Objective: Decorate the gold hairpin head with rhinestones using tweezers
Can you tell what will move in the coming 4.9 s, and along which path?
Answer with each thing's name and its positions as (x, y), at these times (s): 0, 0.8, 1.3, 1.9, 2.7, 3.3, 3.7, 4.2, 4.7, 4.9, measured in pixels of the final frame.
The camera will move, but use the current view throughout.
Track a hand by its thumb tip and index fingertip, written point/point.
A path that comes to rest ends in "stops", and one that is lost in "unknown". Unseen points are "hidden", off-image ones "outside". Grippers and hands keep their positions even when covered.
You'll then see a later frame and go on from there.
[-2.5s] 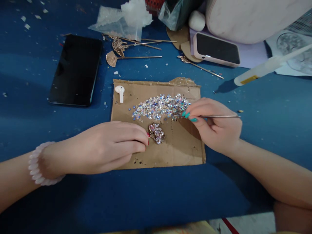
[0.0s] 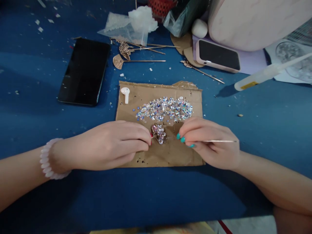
gold hairpin with rhinestone-covered head: (156, 135) (157, 134) (157, 135) (157, 135) (157, 134) (157, 134) (157, 134) (157, 135) (157, 141) (157, 141)
metal tweezers: (203, 140) (195, 148) (195, 147) (195, 146) (195, 147) (197, 150) (214, 114) stops
left hand: (139, 148)/(148, 151) (139, 146)/(148, 150) (139, 147)/(148, 150) (140, 147)/(149, 150) (140, 147)/(149, 150) (140, 148)/(149, 151) (137, 149)/(147, 150) (139, 151)/(148, 153) (141, 155)/(146, 157) (141, 152)/(148, 155)
right hand: (189, 140)/(184, 148) (180, 146)/(175, 153) (180, 147)/(175, 153) (178, 145)/(174, 151) (180, 146)/(175, 152) (180, 149)/(177, 153) (197, 116)/(193, 119) (196, 115)/(191, 118) (195, 113)/(190, 115) (194, 113)/(190, 115)

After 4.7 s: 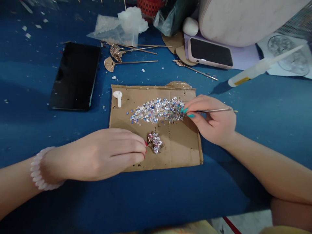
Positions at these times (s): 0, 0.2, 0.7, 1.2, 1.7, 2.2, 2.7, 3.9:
white wireless earbud: (118, 97) (118, 97) (118, 97) (127, 98) (127, 98) (130, 104) (130, 108) (141, 135)
left hand: (136, 157)/(142, 159) (136, 155)/(144, 158) (128, 138)/(139, 139) (119, 110)/(125, 108) (119, 106)/(126, 99) (121, 108)/(129, 100) (122, 108)/(126, 107) (119, 127)/(133, 134)

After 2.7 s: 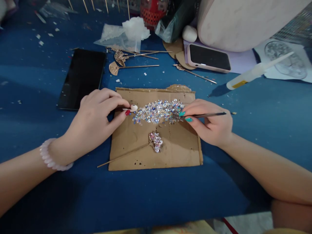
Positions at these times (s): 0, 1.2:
white wireless earbud: (132, 109) (143, 134)
left hand: (125, 109)/(129, 108) (122, 126)/(135, 133)

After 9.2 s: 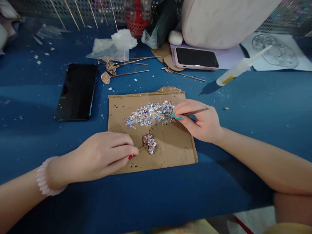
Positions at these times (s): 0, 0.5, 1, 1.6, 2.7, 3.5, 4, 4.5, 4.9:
metal tweezers: (187, 114) (187, 114) (189, 117) (186, 129) (182, 142) stops
left hand: (128, 153)/(137, 154) (129, 152)/(137, 154) (126, 164)/(139, 163) (131, 169)/(143, 161) (128, 156)/(139, 152) (128, 154)/(140, 152) (129, 156)/(139, 153) (127, 151)/(140, 154) (129, 152)/(138, 154)
right hand: (177, 115)/(173, 117) (177, 115)/(173, 119) (177, 119)/(174, 123) (175, 130)/(174, 135) (172, 144)/(169, 147) (172, 145)/(169, 149) (169, 150)/(168, 153) (171, 145)/(168, 150) (170, 145)/(168, 151)

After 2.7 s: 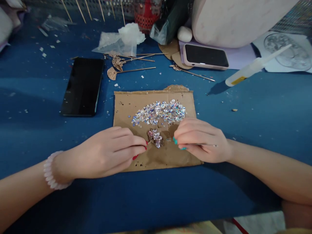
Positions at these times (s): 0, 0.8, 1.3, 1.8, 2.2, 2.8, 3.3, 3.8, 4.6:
gold hairpin with rhinestone-covered head: (154, 139) (153, 139) (153, 139) (154, 140) (152, 140) (150, 140) (159, 142) stops
left hand: (133, 154)/(144, 151) (134, 153)/(146, 150) (135, 154)/(144, 151) (133, 149)/(145, 153) (135, 150)/(143, 153) (140, 165)/(148, 162) (162, 188)/(163, 162) (159, 189)/(163, 162) (155, 193)/(162, 163)
right hand: (180, 144)/(177, 148) (180, 145)/(178, 149) (178, 150)/(176, 154) (179, 145)/(176, 151) (178, 146)/(176, 151) (182, 142)/(178, 149) (181, 139)/(178, 145) stops

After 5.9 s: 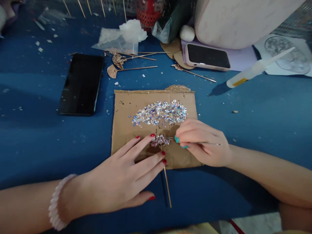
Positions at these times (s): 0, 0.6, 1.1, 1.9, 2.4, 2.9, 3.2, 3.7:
metal tweezers: (194, 141) (206, 122) (207, 109) (208, 107) (205, 106) (207, 106) (210, 106) (212, 104)
left hand: (155, 191)/(163, 164) (155, 187)/(162, 163) (152, 180)/(160, 160) (145, 167)/(158, 155) (144, 166)/(160, 154) stops
right hand: (183, 142)/(178, 147) (190, 124)/(186, 126) (193, 109)/(187, 114) (194, 108)/(189, 112) (191, 106)/(187, 110) (193, 107)/(187, 111) (195, 106)/(189, 110) (199, 105)/(192, 108)

